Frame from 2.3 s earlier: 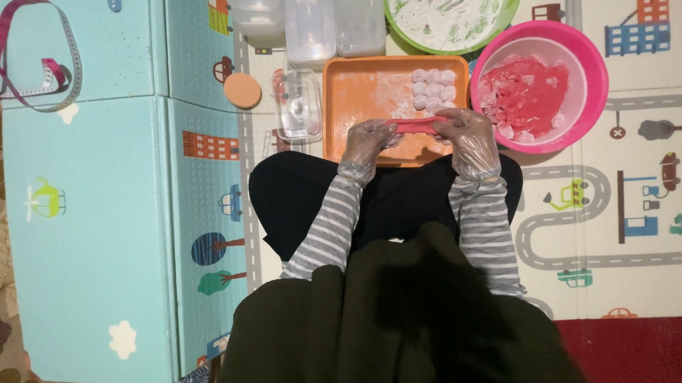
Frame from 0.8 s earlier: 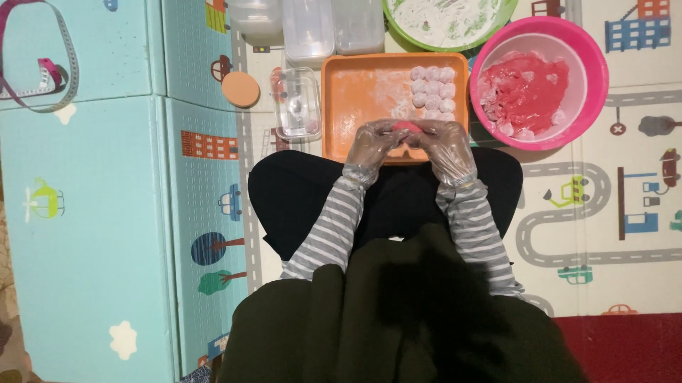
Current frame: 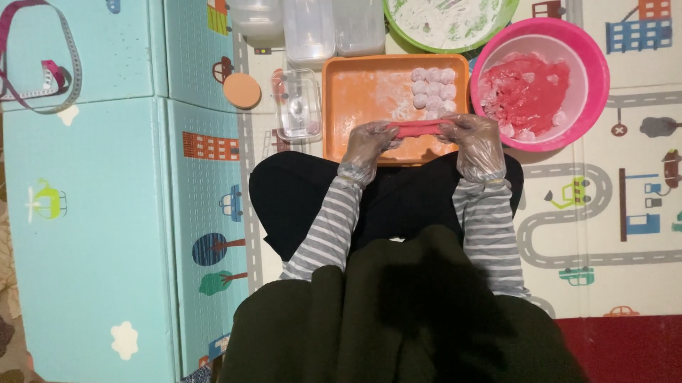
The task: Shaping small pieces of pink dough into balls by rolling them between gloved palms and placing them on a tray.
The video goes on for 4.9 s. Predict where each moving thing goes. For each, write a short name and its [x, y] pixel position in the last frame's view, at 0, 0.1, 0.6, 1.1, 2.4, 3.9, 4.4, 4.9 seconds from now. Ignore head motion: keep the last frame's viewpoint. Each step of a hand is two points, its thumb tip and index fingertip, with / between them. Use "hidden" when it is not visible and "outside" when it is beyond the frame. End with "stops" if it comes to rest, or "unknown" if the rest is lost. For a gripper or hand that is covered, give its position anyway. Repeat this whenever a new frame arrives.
small piece of pink dough: [419, 128] [420, 127] [418, 122] [404, 128] [418, 125] [408, 128] [418, 131] [407, 130]
left hand: [398, 127]/[393, 124] [397, 127]/[392, 123] [407, 127]/[401, 124] [400, 126]/[397, 120] [396, 125]/[392, 120] [415, 137]/[409, 127] [407, 134]/[404, 124] [421, 137]/[409, 125]
right hand: [437, 125]/[443, 114] [439, 124]/[445, 114] [426, 125]/[431, 110] [418, 126]/[427, 102] [434, 122]/[439, 109] [406, 131]/[419, 110] [426, 126]/[428, 115] [416, 133]/[422, 124]

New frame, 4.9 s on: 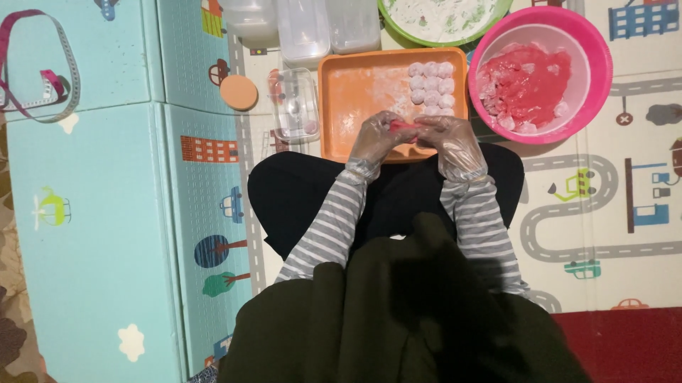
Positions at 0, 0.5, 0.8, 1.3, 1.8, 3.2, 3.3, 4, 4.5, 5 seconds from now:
small piece of pink dough: [402, 127] [413, 126] [408, 127] [405, 118] [406, 110] [403, 124] [406, 123] [407, 117] [404, 125] [408, 130]
left hand: [417, 133]/[404, 121] [417, 130]/[404, 125] [421, 131]/[411, 127] [409, 119]/[399, 114] [403, 105]/[396, 106] [389, 125]/[384, 116] [387, 127]/[382, 116] [402, 118]/[398, 115] [406, 125]/[404, 111] [401, 128]/[401, 119]
right hand: [411, 129]/[417, 120] [433, 126]/[436, 112] [421, 125]/[424, 114] [501, 90]/[508, 85] [504, 102]/[498, 92] [418, 116]/[428, 106] [423, 115]/[432, 104] [412, 121]/[413, 98] [412, 130]/[424, 101] [412, 129]/[421, 116]

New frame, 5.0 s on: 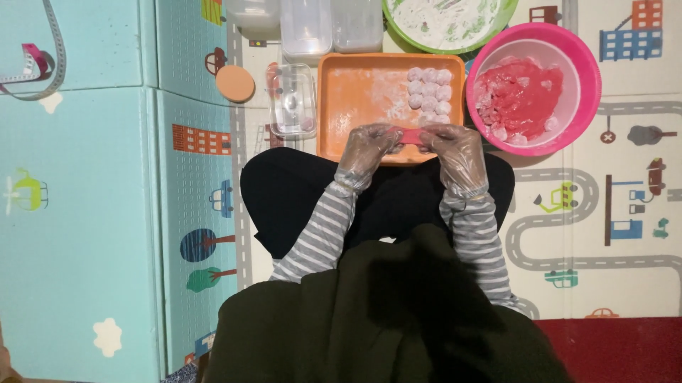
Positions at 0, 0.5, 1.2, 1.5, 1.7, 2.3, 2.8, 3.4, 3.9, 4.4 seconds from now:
left hand: [404, 134]/[404, 125] [395, 136]/[397, 124] [422, 128]/[416, 121] [414, 133]/[413, 124] [414, 136]/[412, 125] [401, 134]/[402, 126] [399, 129]/[400, 124] [411, 127]/[409, 122] [409, 132]/[404, 124] [398, 128]/[394, 124]
right hand: [415, 135]/[424, 123] [442, 126]/[451, 114] [424, 142]/[419, 115] [409, 143]/[421, 112] [400, 143]/[407, 121] [427, 132]/[437, 122] [432, 129]/[438, 116] [422, 139]/[432, 109] [410, 138]/[419, 119] [432, 140]/[441, 119]

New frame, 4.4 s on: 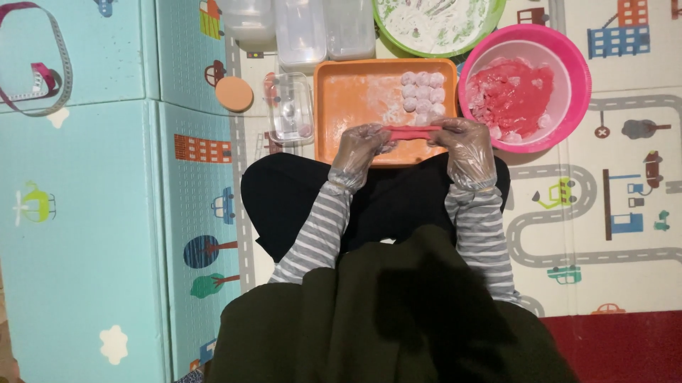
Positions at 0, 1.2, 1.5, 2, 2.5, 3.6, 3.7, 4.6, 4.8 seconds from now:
small piece of pink dough: [410, 132] [395, 127] [405, 134] [406, 136] [413, 134] [402, 137] [405, 136] [410, 131] [406, 123]
left hand: [392, 129]/[388, 126] [404, 135]/[399, 124] [406, 133]/[401, 126] [397, 132]/[393, 126] [385, 137]/[386, 132] [405, 140]/[402, 130] [402, 136]/[398, 128] [395, 133]/[391, 129] [408, 129]/[404, 126]
right hand: [425, 139]/[433, 119] [416, 147]/[414, 114] [397, 142]/[409, 117] [413, 137]/[422, 124] [428, 130]/[436, 116] [395, 145]/[404, 125] [402, 141]/[412, 125] [423, 132]/[429, 119] [419, 138]/[416, 115]

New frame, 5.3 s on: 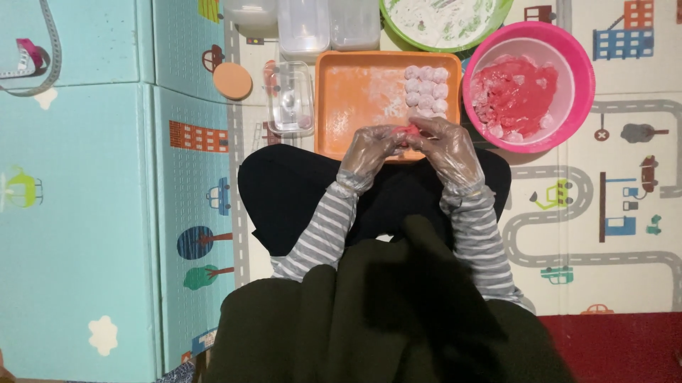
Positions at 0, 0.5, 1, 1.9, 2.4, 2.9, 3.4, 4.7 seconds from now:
small piece of pink dough: [409, 131] [406, 132] hidden hidden [388, 151] [397, 142] hidden [393, 147]
left hand: [413, 131]/[411, 128] [384, 116]/[405, 118] [348, 117]/[400, 115] [346, 125]/[410, 114] [329, 120]/[394, 102] [338, 125]/[404, 111] [342, 121]/[404, 107] [331, 122]/[394, 103]
right hand: [403, 139]/[412, 117] [403, 137]/[401, 130] [376, 180]/[373, 150] [377, 181]/[377, 147] [381, 195]/[387, 154] [395, 164]/[398, 128] [375, 188]/[369, 147] [389, 194]/[394, 153]

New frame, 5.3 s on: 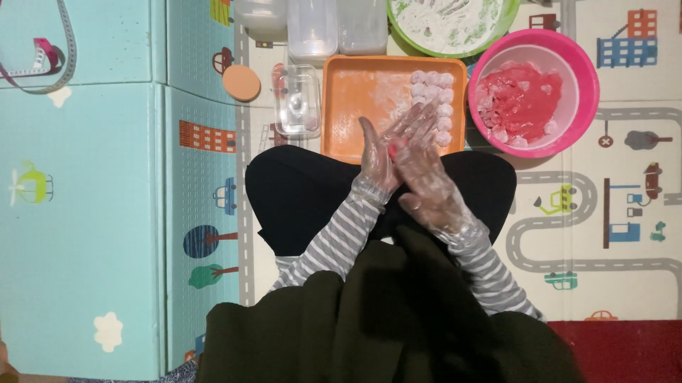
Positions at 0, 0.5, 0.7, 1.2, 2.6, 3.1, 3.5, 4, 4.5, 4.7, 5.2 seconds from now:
small piece of pink dough: [394, 149] [408, 139] [398, 150] [402, 145] [398, 147] [404, 121] [393, 142] [406, 127] [400, 128] [398, 128] [384, 136]
left hand: [356, 121]/[418, 105] [344, 122]/[415, 107] [353, 119]/[416, 108] [345, 121]/[406, 103] [344, 118]/[403, 109] [344, 114]/[407, 103] [345, 117]/[406, 105] [338, 117]/[404, 100] [352, 121]/[401, 111] [346, 119]/[403, 107] [360, 116]/[400, 106]
right hand: [401, 191]/[396, 152] [406, 178]/[410, 133] [385, 200]/[383, 159] [400, 187]/[402, 142] [393, 194]/[399, 150] [394, 138]/[409, 102] [380, 194]/[388, 149] [402, 168]/[408, 130] [376, 173]/[376, 135] [393, 150]/[401, 115] [391, 167]/[391, 128]

